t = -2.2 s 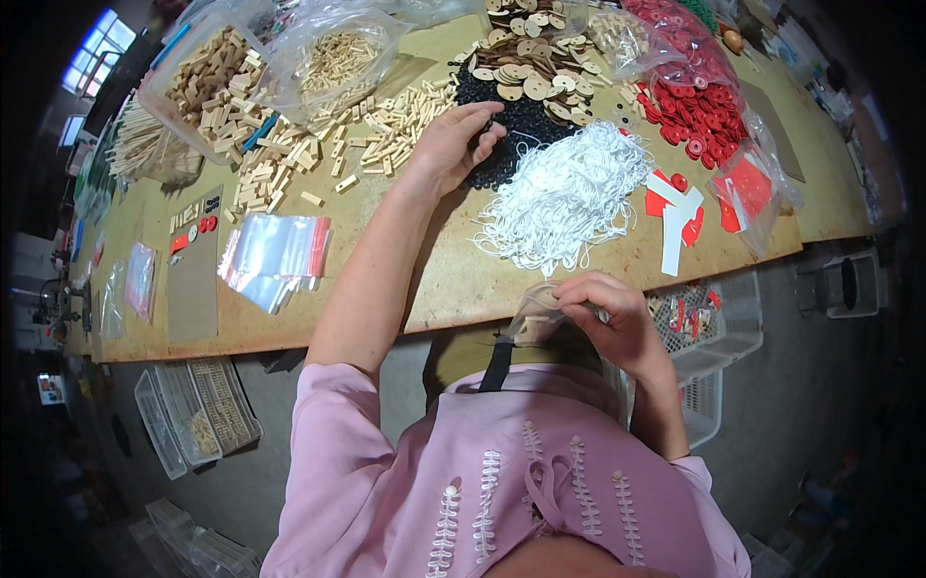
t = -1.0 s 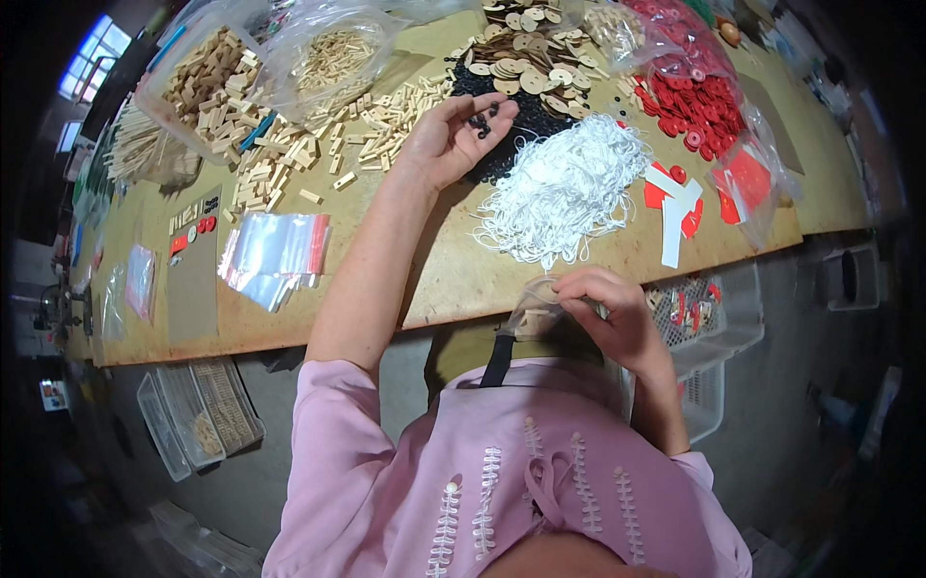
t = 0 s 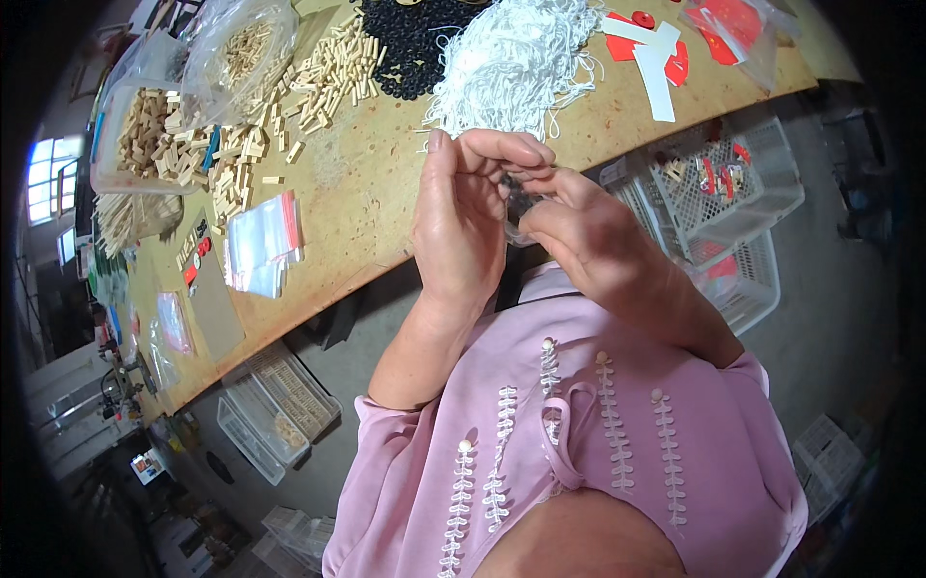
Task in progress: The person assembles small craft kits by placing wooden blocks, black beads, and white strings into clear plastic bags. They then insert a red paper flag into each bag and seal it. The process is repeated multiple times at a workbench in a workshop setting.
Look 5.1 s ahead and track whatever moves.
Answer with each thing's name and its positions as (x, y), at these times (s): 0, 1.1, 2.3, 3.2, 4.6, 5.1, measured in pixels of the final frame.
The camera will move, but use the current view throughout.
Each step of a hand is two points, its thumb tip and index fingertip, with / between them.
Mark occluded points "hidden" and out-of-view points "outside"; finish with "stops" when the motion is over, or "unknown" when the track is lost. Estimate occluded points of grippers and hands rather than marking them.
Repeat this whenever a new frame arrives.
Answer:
clear plastic zip bag: (521, 214) (608, 154) (589, 119) (586, 143) (569, 148) (587, 138)
handful of black beads: (517, 195) (605, 165) (597, 134) (589, 157) (569, 162) (585, 150)
round wooden disc: hidden hidden (562, 47) (594, 150) (580, 144) (595, 135)
round wooden disc: hidden hidden hidden outside (571, 118) hidden
left hand: (422, 134)/(522, 160) (494, 38)/(491, 36) (534, 55)/(536, 38) (442, 8)/(431, 3) (522, 52)/(522, 48) outside
right hand: (546, 230)/(525, 218) (634, 129)/(629, 126) (617, 121)/(620, 117) (610, 143)/(612, 137) (594, 134)/(598, 128) (598, 121)/(598, 114)

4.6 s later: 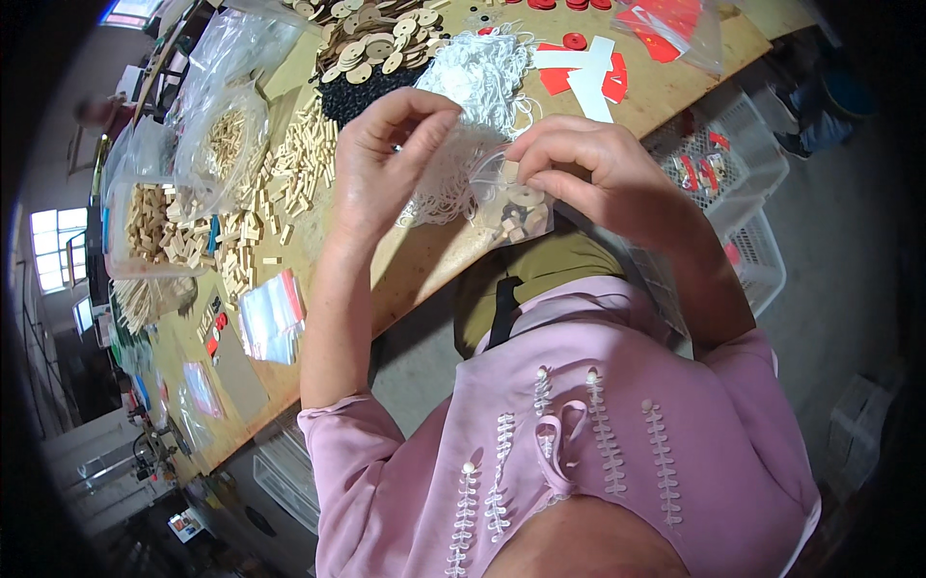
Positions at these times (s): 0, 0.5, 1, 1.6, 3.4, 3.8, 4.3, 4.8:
clear plastic zip bag: (511, 202) (528, 188) (539, 173) (541, 177) (493, 136) (516, 128) (528, 123) (530, 130)
handful of black beads: (514, 215) (528, 200) (545, 186) (546, 190) hidden hidden hidden hidden
round wooden disc: (521, 197) (536, 183) (552, 171) (555, 175) hidden hidden hidden hidden
small wooden piece: hidden hidden hidden outside (488, 138) hidden hidden hidden
small flat wooden block: hidden hidden hidden hidden hidden (490, 7) outside (538, 123)
left hand: (452, 120)/(453, 114) (404, 36)/(407, 30) (442, 4)/outside (468, 7)/outside (462, 73)/(464, 62) (491, 10)/(480, 4) (486, 2)/outside (523, 9)/(516, 3)
right hand: (533, 183)/(535, 176) (537, 168)/(536, 160) (559, 162)/(552, 153) (558, 167)/(553, 157) (523, 168)/(513, 156) (544, 152)/(535, 141) (561, 141)/(550, 130) (562, 151)/(554, 141)

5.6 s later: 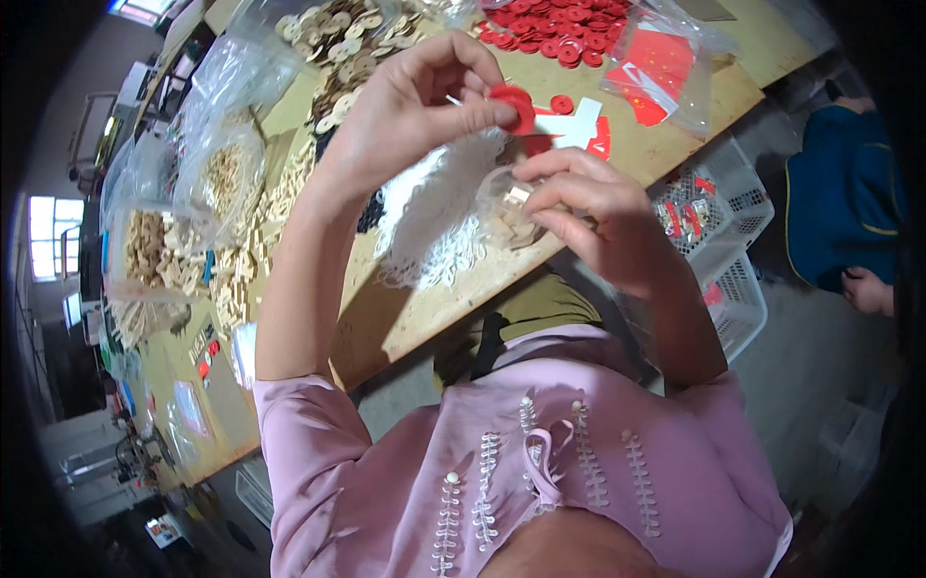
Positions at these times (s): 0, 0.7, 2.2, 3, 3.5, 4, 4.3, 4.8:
clear plastic zip bag: (508, 208) (451, 315) (450, 338) (445, 332) (449, 346) (448, 340) (457, 342) (446, 323)
red plastic discs: (511, 110) (445, 316) (456, 350) (446, 346) hidden hidden hidden (446, 302)
red paper flag: hidden hidden (601, 152) (500, 266) (463, 335) (452, 340) (466, 341) (454, 319)
left hand: (515, 112)/(500, 88) (424, 299)/(419, 289) (442, 352)/(435, 351) (441, 356)/(435, 350) (446, 363)/(435, 353) (439, 344)/(429, 337) (445, 344)/(437, 334) (466, 346)/(442, 295)
right hand: (541, 219)/(536, 210) (472, 298)/(460, 293) (604, 207)/(606, 197) (556, 226)/(528, 222) (485, 307)/(465, 312) (474, 341)/(449, 331) (467, 347)/(457, 331) (470, 301)/(464, 306)

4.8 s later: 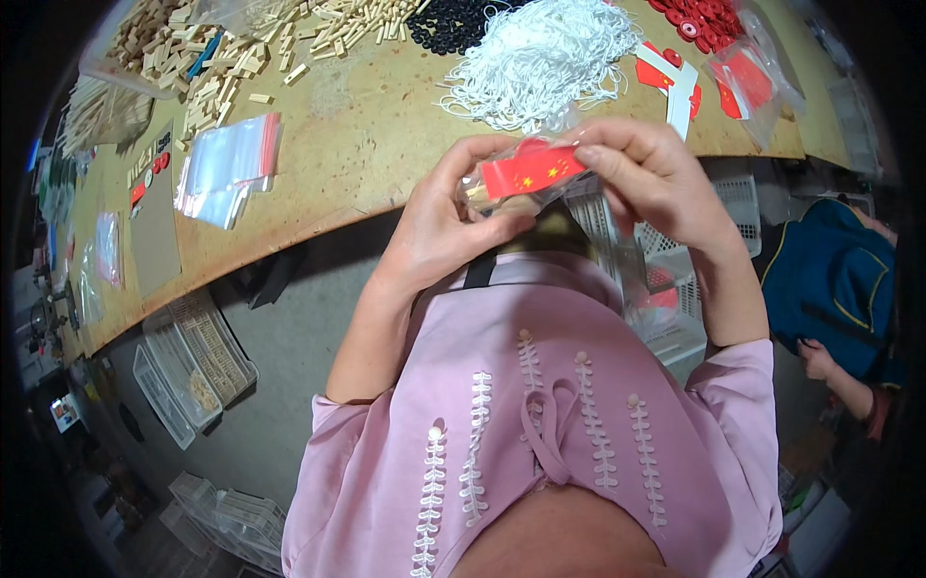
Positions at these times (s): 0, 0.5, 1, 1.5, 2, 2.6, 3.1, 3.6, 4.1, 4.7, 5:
clear plastic zip bag: (521, 173) (531, 157) (543, 199) (566, 190) (536, 197) (507, 212) (500, 215) (497, 218) (490, 230) (494, 216) (503, 221)
red plastic discs: (534, 149) (543, 143) (576, 171) (569, 191) (538, 197) hidden hidden hidden hidden hidden hidden
red paper flag: (532, 172) (521, 175) (537, 212) (554, 199) (529, 205) (509, 218) (501, 221) (497, 226) (494, 232) (493, 222) (508, 228)
white string: hidden hidden hidden (522, 122) (449, 119) (429, 118) (375, 126) (485, 197) (479, 222) (492, 208) (501, 210)
left hand: (528, 210)/(516, 146) (508, 196)/(504, 151) (511, 247)/(524, 203) (517, 132)/(517, 122) (435, 123)/(430, 120) (417, 131)/(413, 110) (365, 144)/(360, 142) (458, 203)/(458, 183) (479, 264)/(477, 235) (496, 238)/(484, 193) (483, 208)/(484, 202)
right hand: (580, 152)/(557, 159) (573, 160)/(569, 161) (604, 189)/(592, 180) (599, 210)/(588, 197) (570, 223)/(565, 214) (534, 231)/(528, 226) (530, 233)/(523, 228) (511, 240)/(504, 233) (504, 248)/(496, 236) (526, 223)/(529, 222) (532, 207)/(535, 209)

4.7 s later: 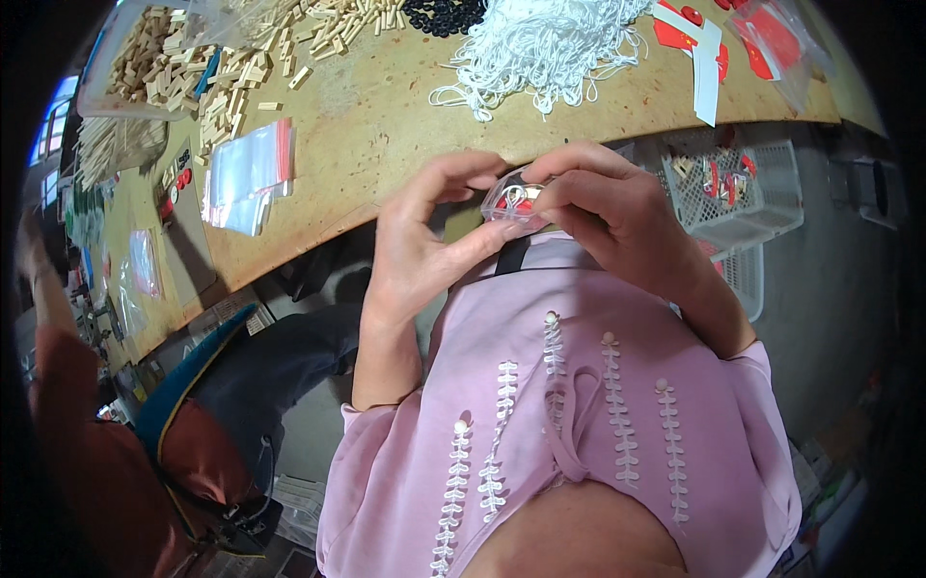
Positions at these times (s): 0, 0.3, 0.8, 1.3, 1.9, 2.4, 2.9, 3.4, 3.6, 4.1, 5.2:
clear plastic zip bag: (515, 202) (526, 206) (527, 216) (530, 221) (535, 221) (537, 215) (575, 216) (734, 194) hidden hidden hidden
red paper flag: (515, 208) (531, 213) (530, 229) (532, 226) (539, 230) (546, 223) (581, 215) (732, 194) hidden hidden hidden
white string: (512, 194) (523, 194) (522, 206) (525, 209) (529, 212) (523, 213) hidden hidden hidden hidden hidden
clear plastic zip bag: hidden hidden hidden hidden hidden hidden hidden (252, 160) (259, 157) (310, 167) (537, 195)
left hand: (520, 225)/(503, 178) (504, 194)/(505, 187) (506, 189)/(511, 182) (527, 197)/(510, 192) (518, 191)/(507, 188) (508, 191)/(497, 190) (540, 218)/(539, 213) (271, 152)/(258, 165) (263, 165)/(260, 179) (293, 179)/(290, 178) (506, 214)/(500, 218)
right hand: (550, 207)/(552, 207) (554, 189)/(557, 192) (551, 208)/(543, 205) (564, 197)/(548, 184) (554, 192)/(549, 185) (576, 172)/(562, 168) (597, 191)/(589, 187) (741, 178)/(739, 166) (685, 165)/(679, 155) (565, 193)/(551, 189) (534, 199)/(546, 219)

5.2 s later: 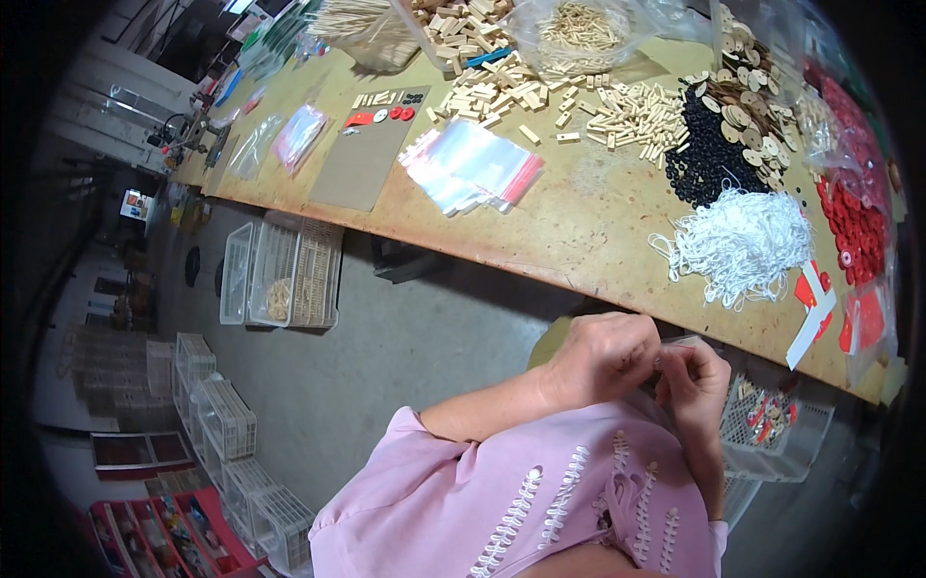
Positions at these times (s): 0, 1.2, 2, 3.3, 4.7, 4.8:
clear plastic zip bag: (671, 348) (626, 363) (624, 308) (625, 331) (650, 317) (651, 316)
bunch of wooden blocks: hidden hidden (460, 102) (523, 113) (643, 292) (645, 300)
left hand: (644, 347)/(642, 347) (448, 112)/(458, 88) (470, 106)/(477, 95) (532, 123)/(529, 112) (632, 296)/(654, 278) (633, 300)/(656, 285)
right hand: (663, 349)/(660, 367) (651, 376)/(648, 366) (649, 327)/(647, 321) (650, 349)/(653, 345) (656, 342)/(652, 323) (654, 343)/(649, 322)

